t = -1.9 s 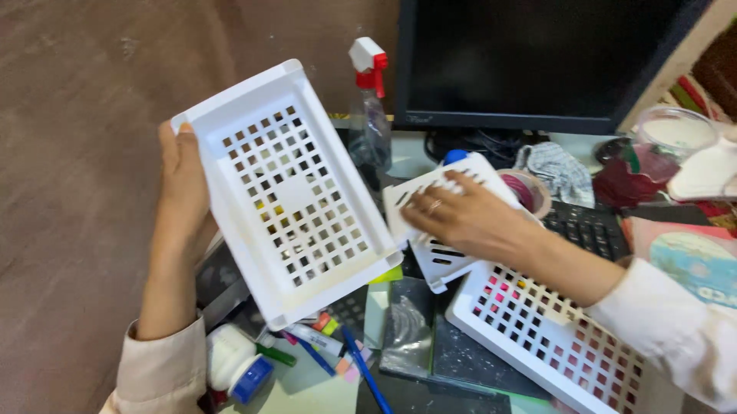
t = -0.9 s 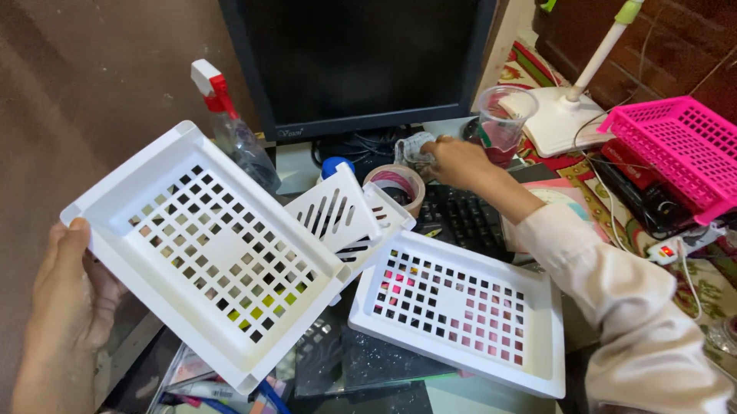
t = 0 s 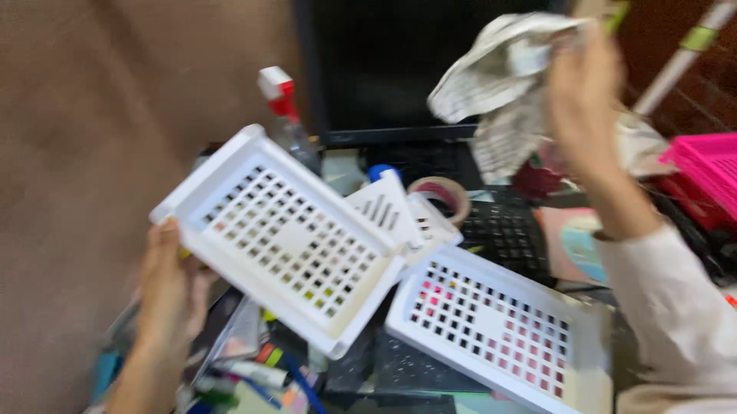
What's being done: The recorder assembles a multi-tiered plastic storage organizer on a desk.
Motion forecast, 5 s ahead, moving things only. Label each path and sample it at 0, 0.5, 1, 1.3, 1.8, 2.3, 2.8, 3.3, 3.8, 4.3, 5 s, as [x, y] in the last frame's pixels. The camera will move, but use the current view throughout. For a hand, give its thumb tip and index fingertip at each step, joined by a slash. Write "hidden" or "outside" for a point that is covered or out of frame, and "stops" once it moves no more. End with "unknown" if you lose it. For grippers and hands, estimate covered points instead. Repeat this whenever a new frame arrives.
white perforated plastic tray: [286, 239] [295, 258] [270, 254] [264, 239] [246, 212] [264, 243] [304, 277] [279, 253] [271, 229] [266, 237] [268, 229]
checked cleaning cloth: [507, 86] [285, 231] [276, 262] [247, 231] [301, 254] [300, 274] [271, 265] [271, 266] [314, 280] [320, 290] [338, 221]
left hand: [170, 228]/[184, 219] [165, 267]/[172, 244] [157, 272]/[159, 244] [144, 273]/[141, 245] [112, 277]/[119, 247] [221, 269]/[227, 244] [230, 267]/[249, 249] [203, 261]/[231, 250] [225, 262]/[229, 239] [259, 278]/[242, 245] [220, 270]/[230, 247]
right hand: [560, 42]/[556, 36] [306, 206]/[282, 189] [315, 297]/[278, 295] [278, 284]/[240, 256] [299, 311]/[281, 284] [292, 286]/[298, 276] [318, 306]/[261, 261] [280, 311]/[239, 275] [318, 328]/[303, 325] [329, 337]/[329, 303] [350, 256]/[340, 245]

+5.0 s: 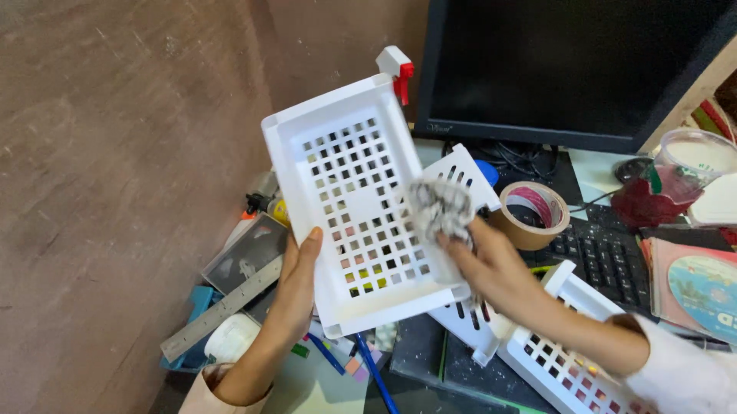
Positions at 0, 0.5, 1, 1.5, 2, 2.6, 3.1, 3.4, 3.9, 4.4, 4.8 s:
white perforated plastic tray: [363, 205] [395, 236] [397, 257] [394, 268] [409, 248] [401, 223] [396, 225] [398, 219] [392, 216] [372, 217] [355, 205]
checked cleaning cloth: [440, 210] [455, 163] [453, 143] [460, 139] [440, 128] [488, 141] [451, 179] [353, 220] [446, 207] [447, 162] [440, 110]
left hand: [315, 235]/[322, 215] [344, 247]/[341, 220] [349, 256]/[350, 221] [344, 263]/[346, 224] [309, 226]/[341, 208] [319, 243]/[322, 219] [314, 240]/[315, 213] [302, 232]/[316, 214] [286, 224]/[309, 213] [280, 272]/[289, 206] [270, 265]/[278, 227]
right hand: [445, 249]/[433, 235] [431, 180]/[429, 181] [436, 155]/[468, 126] [409, 171]/[377, 147] [427, 156]/[445, 141] [466, 146]/[489, 148] [400, 214]/[410, 178] [338, 293]/[326, 261] [452, 257]/[428, 246] [457, 221]/[434, 191] [427, 179]/[411, 157]

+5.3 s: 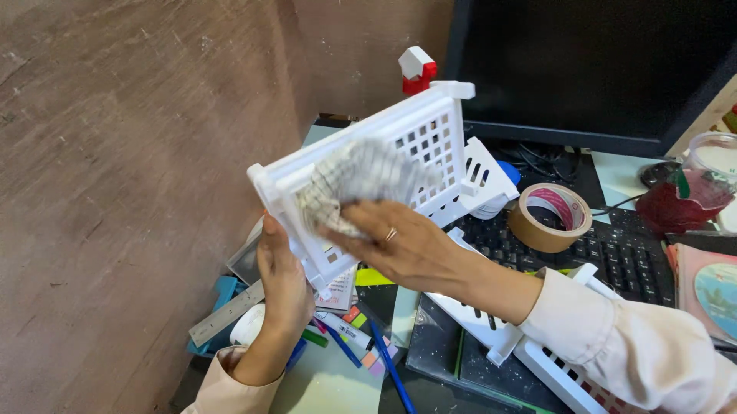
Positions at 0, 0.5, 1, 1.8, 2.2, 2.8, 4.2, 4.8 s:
white perforated plastic tray: [368, 184] [376, 187] [377, 190] [382, 191] [384, 189] [380, 177] [391, 167] [427, 216]
checked cleaning cloth: [359, 182] [426, 155] [425, 136] [428, 120] [333, 212] [346, 250] [441, 97] [384, 152]
left hand: [268, 224]/[300, 203] [267, 218]/[299, 199] [270, 218]/[303, 202] [277, 218]/[308, 202] [278, 224]/[311, 211] [271, 221]/[317, 201] [338, 234]/[311, 198] [331, 234]/[334, 205]
right hand: [352, 251]/[320, 228] [428, 193]/[419, 159] [429, 182]/[397, 151] [455, 152]/[435, 119] [358, 250]/[317, 230] [366, 299]/[335, 281] [462, 141]/[427, 93] [384, 198]/[359, 173]

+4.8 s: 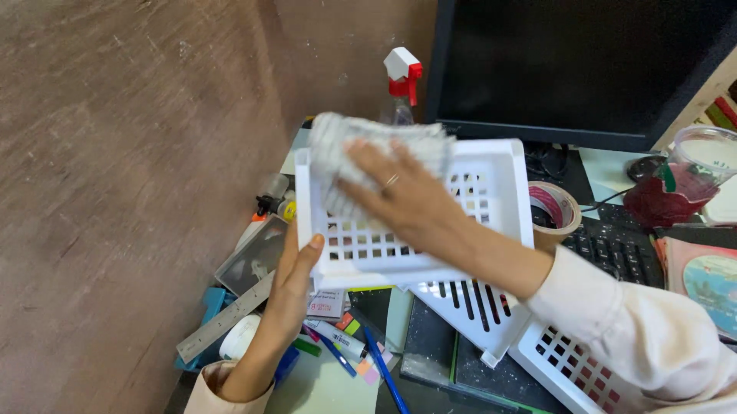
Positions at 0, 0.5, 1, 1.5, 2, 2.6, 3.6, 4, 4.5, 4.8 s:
white perforated plastic tray: [415, 215] [414, 223] [413, 217] [408, 227] [414, 230] [422, 234] [416, 240] [415, 245] [398, 238] [414, 240]
checked cleaning cloth: [368, 152] [454, 207] [361, 230] [450, 246] [461, 153] [341, 192] [363, 237] [354, 239] [445, 247] [421, 248]
left hand: [316, 238]/[319, 208] [322, 240]/[327, 211] [318, 242]/[325, 219] [317, 236]/[323, 213] [319, 239]/[328, 215] [300, 234]/[334, 225] [307, 235]/[330, 218] [334, 254]/[313, 208] [305, 254]/[303, 209] [311, 249]/[312, 206]
right hand: [370, 199]/[343, 174] [459, 238]/[449, 218] [354, 301]/[331, 265] [452, 285]/[449, 266] [460, 182]/[449, 152] [360, 238]/[304, 216] [360, 292]/[344, 253] [342, 304]/[353, 273] [444, 292]/[461, 279] [391, 282]/[371, 248]

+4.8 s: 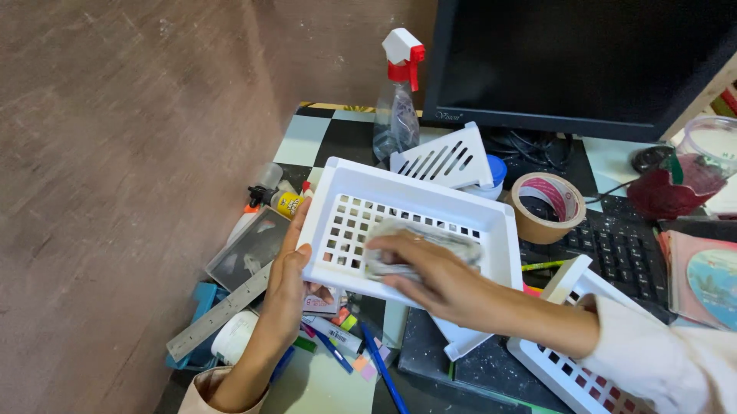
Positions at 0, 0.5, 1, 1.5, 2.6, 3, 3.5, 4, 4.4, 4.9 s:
white perforated plastic tray: [412, 238] [385, 208] [339, 206] [331, 204] [354, 215] [401, 228] [420, 220] [390, 215] [378, 213] [381, 206]
checked cleaning cloth: [420, 247] [457, 230] [419, 232] [412, 258] [484, 254] [492, 257] [501, 260] [413, 167] [375, 256] [360, 234]
left hand: [304, 247]/[305, 201] [236, 231]/[260, 191] [330, 266]/[333, 245] [323, 259]/[321, 236] [330, 253]/[342, 238] [368, 374]/[372, 335] [384, 282]/[379, 250] [341, 236]/[356, 216] [309, 227]/[337, 218] [316, 232]/[338, 217]
right hand: [388, 283]/[368, 247] [439, 299]/[426, 281] [408, 317]/[409, 276] [434, 301]/[419, 273] [463, 215]/[438, 208] [506, 183]/[466, 203] [540, 159]/[480, 185] [401, 205]/[399, 165] [388, 316]/[340, 289] [376, 321]/[323, 283]

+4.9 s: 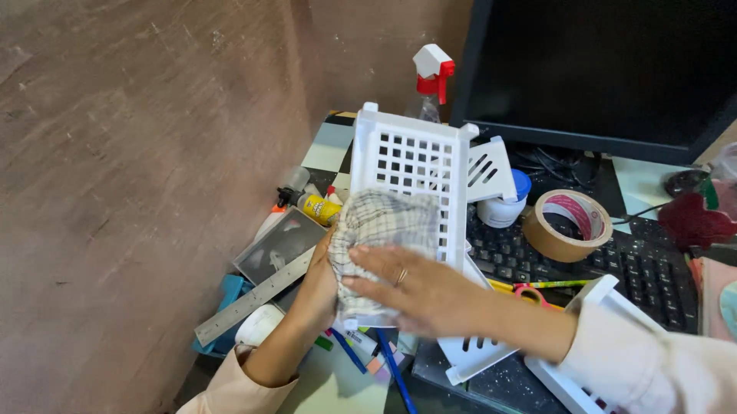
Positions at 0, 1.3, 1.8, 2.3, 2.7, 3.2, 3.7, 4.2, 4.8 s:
white perforated plastic tray: [405, 213] [361, 185] [338, 100] [349, 119] [352, 129] [345, 114] [333, 131] [341, 136] [342, 124]
checked cleaning cloth: [382, 239] [492, 276] [496, 285] stops
left hand: [343, 232]/[364, 221] [323, 222]/[340, 215] [354, 168]/[341, 140] [379, 163]/[369, 136] [325, 146]/[320, 133] [253, 132]/[282, 136] [281, 146]/[296, 150] [279, 146]/[286, 143] [289, 139]/[296, 137]
right hand: [395, 321]/[349, 279] [500, 270]/[488, 262] [422, 189]/[407, 169] [371, 112]/[376, 109] [385, 104]/[380, 108] [382, 83]/[376, 91] [374, 148]/[369, 154] [356, 219]/[364, 218] [352, 210]/[346, 205]

